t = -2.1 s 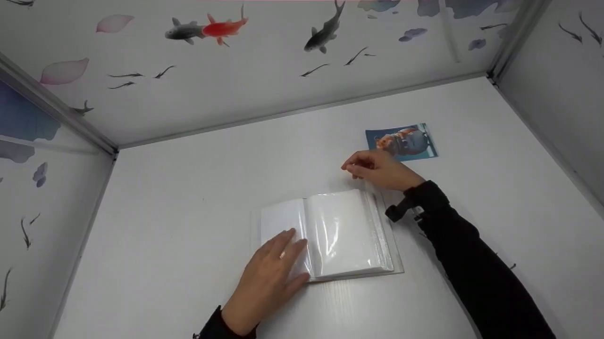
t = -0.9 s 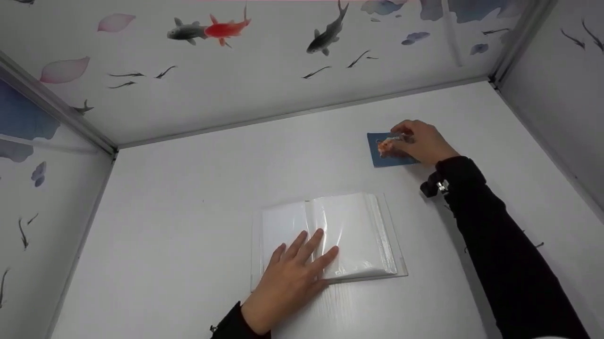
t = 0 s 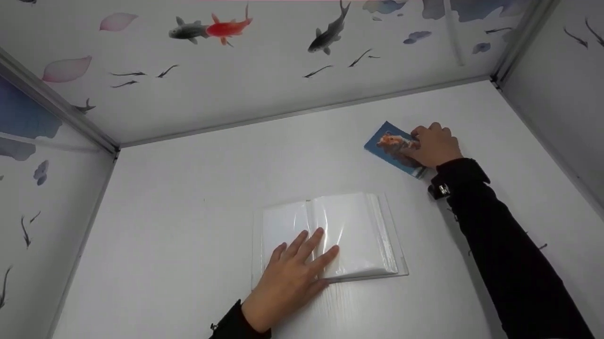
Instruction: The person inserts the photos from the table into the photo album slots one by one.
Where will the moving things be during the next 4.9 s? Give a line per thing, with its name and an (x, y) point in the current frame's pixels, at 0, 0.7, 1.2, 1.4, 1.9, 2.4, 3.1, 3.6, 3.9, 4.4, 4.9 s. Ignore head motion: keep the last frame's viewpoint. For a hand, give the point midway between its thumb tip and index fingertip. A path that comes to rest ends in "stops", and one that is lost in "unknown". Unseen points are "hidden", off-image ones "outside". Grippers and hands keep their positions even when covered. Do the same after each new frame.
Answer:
blue hamster photo: (400, 150) (402, 150) (400, 152) (401, 152) (400, 153) (401, 153) (400, 153) (400, 149) (401, 142) (398, 138) (389, 144)
right hand: (410, 145) (410, 134) (408, 137) (407, 138) (406, 138) (407, 139) (414, 143) (416, 135) (420, 129) (416, 131) (408, 140)

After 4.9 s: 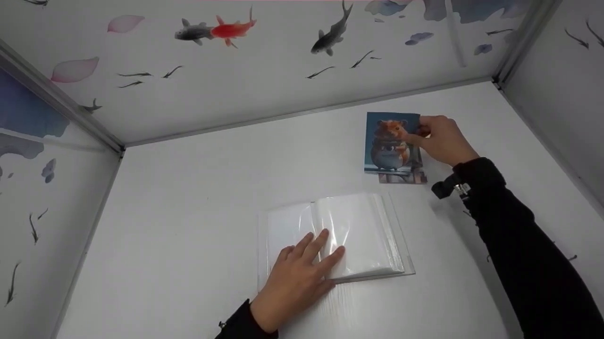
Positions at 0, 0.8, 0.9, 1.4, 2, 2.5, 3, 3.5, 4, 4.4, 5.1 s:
blue hamster photo: (391, 144) (347, 150) (341, 151) (317, 160) (297, 173) (294, 177) (293, 172) (292, 172) (291, 177) (291, 180) (294, 182)
left hand: (341, 265) (342, 261) (336, 255) (313, 244) stops
right hand: (410, 140) (373, 146) (367, 148) (339, 156) (319, 167) (316, 172) (312, 167) (309, 168) (316, 174) (312, 180) (312, 187)

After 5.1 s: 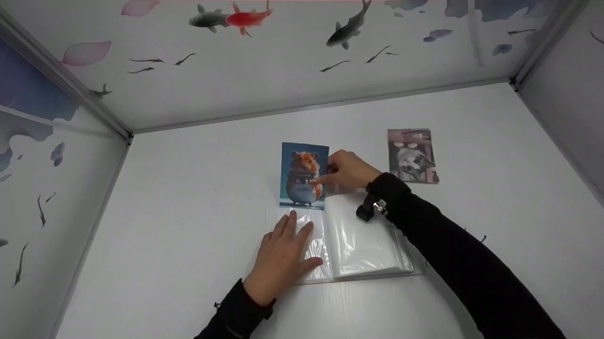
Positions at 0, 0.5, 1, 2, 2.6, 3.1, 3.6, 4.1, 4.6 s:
blue hamster photo: (304, 176) (303, 167) (303, 167) (305, 172) (302, 182) (302, 184) (300, 194) (301, 195) (300, 202)

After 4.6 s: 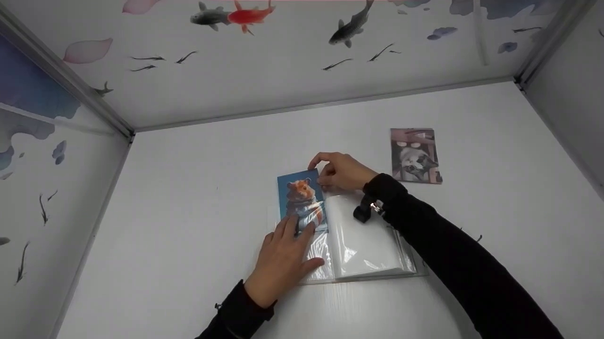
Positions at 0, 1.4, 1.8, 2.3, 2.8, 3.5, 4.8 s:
blue hamster photo: (302, 202) (302, 212) (302, 214) (302, 218) (302, 220) (302, 226) (303, 235)
left hand: (324, 242) (322, 264) stops
right hand: (318, 177) (319, 184) (319, 187) (319, 189) (319, 190) (319, 193) (320, 199)

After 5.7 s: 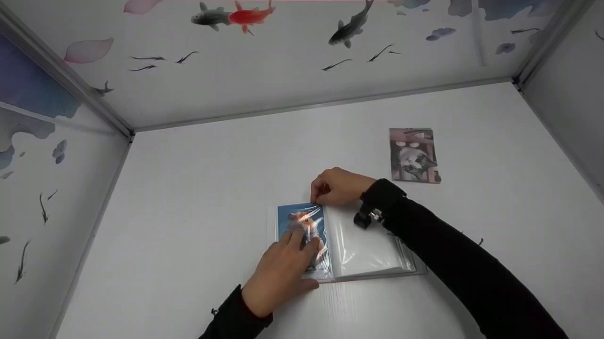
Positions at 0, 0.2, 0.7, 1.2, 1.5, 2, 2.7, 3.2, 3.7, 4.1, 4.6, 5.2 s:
gray and white cat photo with pink background: (414, 154) (414, 154) (414, 154) (414, 154) (414, 154) (415, 155) (414, 155) (411, 156) (407, 145) (406, 140) (409, 137) (414, 130)
left hand: (322, 263) (322, 263) (315, 262) (312, 256) (335, 251) (346, 255) stops
right hand: (320, 203) (320, 200) (355, 178) (393, 158) (415, 146) (413, 148) (408, 156) (407, 173) (416, 168) (426, 155) (431, 148) (440, 141)

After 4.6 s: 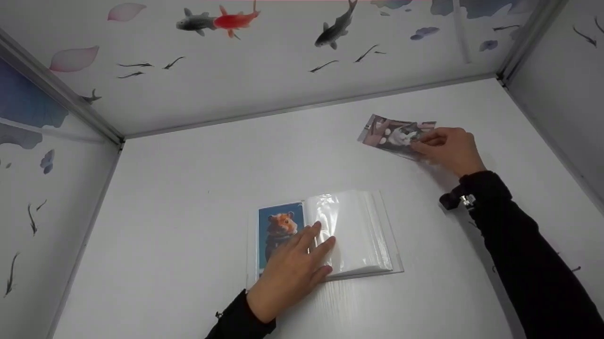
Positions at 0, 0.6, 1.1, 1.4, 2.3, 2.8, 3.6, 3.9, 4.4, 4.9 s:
gray and white cat photo with pink background: (396, 136) (401, 128) (406, 122) (408, 114) (406, 114) (389, 118) (362, 156) (357, 160) (357, 156) (347, 146)
right hand: (419, 146) (427, 138) (434, 130) (439, 124) (432, 127) (412, 137) (390, 150) (383, 153) (378, 162) (367, 152)

